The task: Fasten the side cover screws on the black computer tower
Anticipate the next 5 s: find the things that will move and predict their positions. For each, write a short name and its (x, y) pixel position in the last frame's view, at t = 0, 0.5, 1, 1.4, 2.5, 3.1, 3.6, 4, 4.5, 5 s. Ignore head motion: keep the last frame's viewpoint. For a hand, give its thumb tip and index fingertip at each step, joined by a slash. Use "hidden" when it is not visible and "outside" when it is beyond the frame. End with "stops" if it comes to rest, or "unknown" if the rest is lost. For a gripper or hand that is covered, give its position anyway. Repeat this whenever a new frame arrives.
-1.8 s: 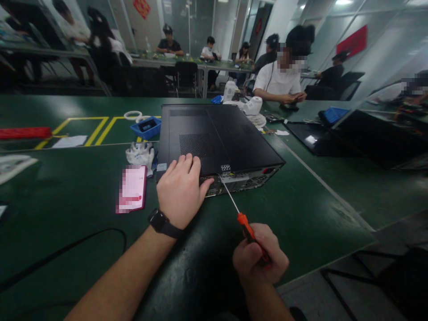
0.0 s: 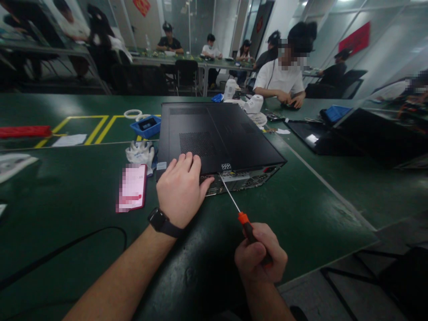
right hand: (253, 243)/(258, 236) (251, 241)/(261, 234) (252, 243)/(259, 234) (249, 244)/(259, 236) (253, 243)/(263, 233) (257, 239)/(267, 232) (260, 239)/(271, 232) (256, 238)/(267, 233) stops

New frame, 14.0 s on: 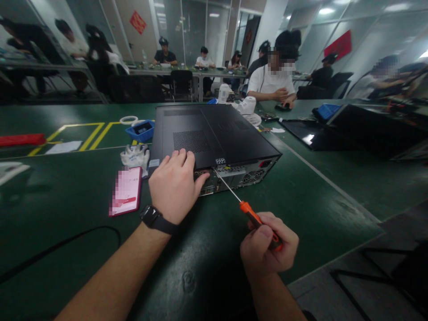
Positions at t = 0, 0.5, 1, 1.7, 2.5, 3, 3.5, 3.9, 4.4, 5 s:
orange and black screwdriver: (245, 208) (246, 208) (246, 208) (245, 208) (246, 209) (245, 210) (249, 210) (254, 230) (234, 246) (229, 247)
left hand: (205, 172)/(195, 156) (204, 172)/(194, 156) (205, 172)/(196, 156) (205, 172)/(196, 156) (210, 172)/(219, 169) (211, 172)/(218, 169) (213, 174)/(218, 172) (206, 216)/(211, 213) (196, 247)/(196, 248) (197, 257)/(199, 248)
right hand: (261, 225)/(265, 219) (262, 227)/(265, 219) (261, 227)/(265, 220) (258, 227)/(264, 220) (259, 227)/(265, 221) (257, 230)/(263, 224) (263, 230)/(267, 223) (275, 237)/(271, 232) (252, 250)/(242, 244) (247, 255)/(237, 247)

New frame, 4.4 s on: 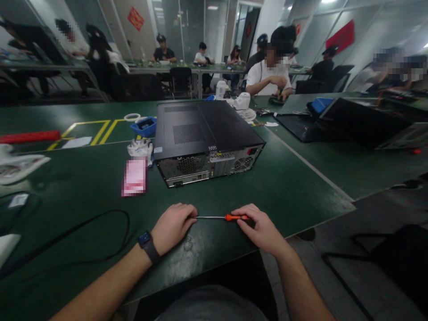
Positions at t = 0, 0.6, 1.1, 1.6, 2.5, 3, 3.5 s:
black computer tower: (205, 139) (205, 139) (205, 139) (203, 141) (243, 150) (283, 142) (291, 138)
left hand: (194, 219)/(194, 220) (195, 225)/(196, 219) (162, 167)/(152, 157) (168, 150)/(160, 138) (219, 156)/(207, 144) (280, 147)/(272, 136) (286, 146)/(276, 126)
right hand: (239, 219)/(231, 216) (236, 224)/(227, 218) (258, 166)/(271, 154) (256, 138)/(253, 143) (308, 150)/(300, 153) (343, 146)/(345, 146) (351, 146)/(353, 133)

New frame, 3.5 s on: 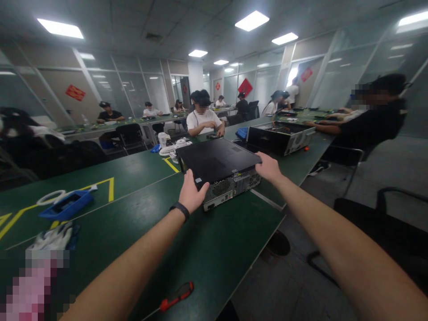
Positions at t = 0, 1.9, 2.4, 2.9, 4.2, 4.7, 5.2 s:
black computer tower: (219, 169) hidden (210, 181) (175, 194) (125, 220) stops

